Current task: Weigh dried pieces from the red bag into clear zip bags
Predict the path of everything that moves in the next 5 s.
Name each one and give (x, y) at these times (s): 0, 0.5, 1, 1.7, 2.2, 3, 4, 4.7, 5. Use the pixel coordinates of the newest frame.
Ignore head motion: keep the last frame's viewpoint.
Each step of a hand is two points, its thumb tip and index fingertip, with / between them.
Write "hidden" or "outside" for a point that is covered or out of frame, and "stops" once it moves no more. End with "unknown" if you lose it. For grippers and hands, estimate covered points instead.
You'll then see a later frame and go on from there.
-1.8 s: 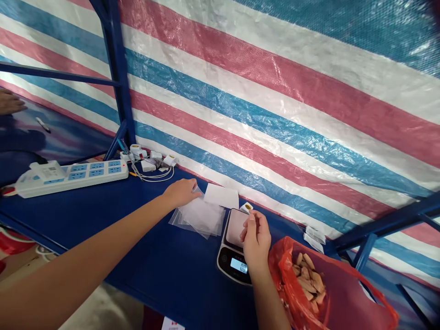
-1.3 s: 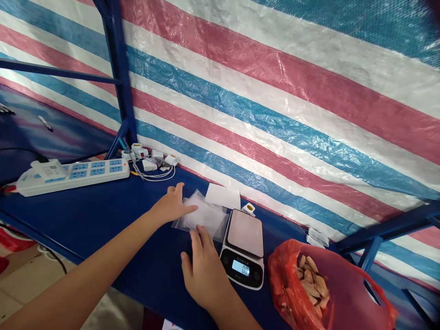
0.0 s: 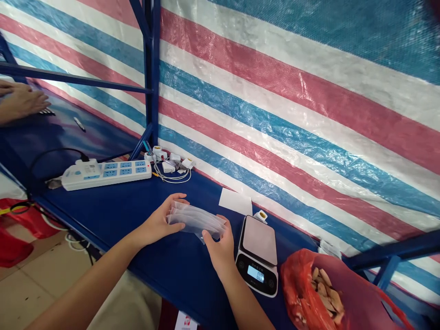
stack of clear zip bags: (196, 220) (198, 221) (204, 218) (204, 215) (203, 219) (207, 221) (206, 220) stops
left hand: (186, 222)/(186, 196) (182, 225)/(186, 198) (187, 226)/(188, 195) (190, 222)/(192, 200) (187, 223)/(189, 209) (189, 222)/(192, 208) (193, 217)/(193, 205) stops
right hand: (206, 230)/(215, 215) (211, 234)/(219, 214) (212, 231)/(225, 211) (215, 231)/(224, 210) (217, 230)/(221, 215) (220, 226)/(221, 217) (226, 220)/(222, 215) (227, 220)/(233, 207) (225, 221)/(233, 209)

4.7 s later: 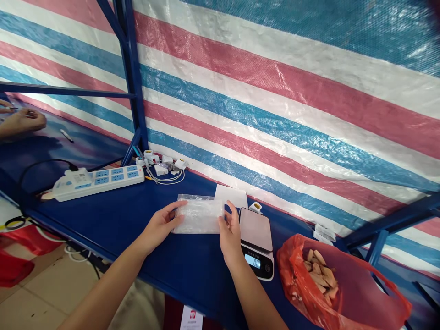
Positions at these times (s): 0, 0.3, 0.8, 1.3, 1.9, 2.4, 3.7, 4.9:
stack of clear zip bags: (199, 215) (198, 214) (186, 184) (184, 183) (187, 182) stops
left hand: (187, 216)/(188, 202) (187, 214)/(186, 202) (179, 187)/(172, 181) (177, 192)/(168, 181) (175, 194)/(169, 181) (173, 194)/(172, 187) (179, 194)/(177, 197) (194, 201)/(184, 207)
right hand: (220, 214)/(227, 201) (218, 215)/(227, 203) (213, 218)/(221, 209) (211, 221)/(216, 211) (207, 223)/(212, 212) (208, 223)/(211, 213) (203, 227)/(204, 220) (306, 241)/(297, 240)

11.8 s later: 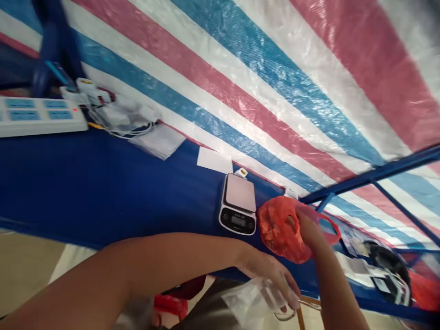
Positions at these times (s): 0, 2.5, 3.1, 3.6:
single clear zip bag: (253, 303) (249, 292) (255, 289) (256, 296)
handful of pale dried pieces: hidden (304, 217) (319, 240) (298, 257)
left hand: (281, 315)/(297, 302) (291, 290)/(288, 286) (278, 305)/(293, 284) (289, 317)/(295, 292)

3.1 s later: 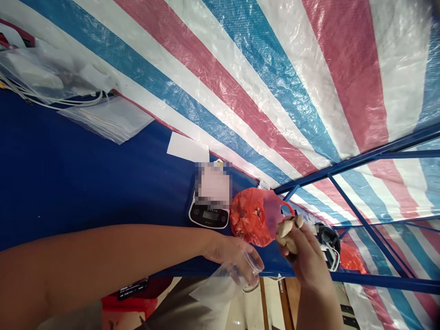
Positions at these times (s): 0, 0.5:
handful of pale dried pieces: (287, 232) (267, 250)
left hand: (246, 299)/(261, 274) (255, 310)/(262, 282)
right hand: (288, 223)/(283, 225) (272, 246)/(266, 246)

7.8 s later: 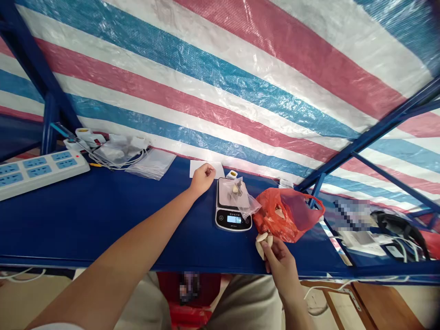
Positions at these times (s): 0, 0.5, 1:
handful of pale dried pieces: (263, 244) (262, 230) (239, 191)
right hand: (261, 241)/(261, 240) (265, 228)/(260, 230) (241, 190)/(246, 192)

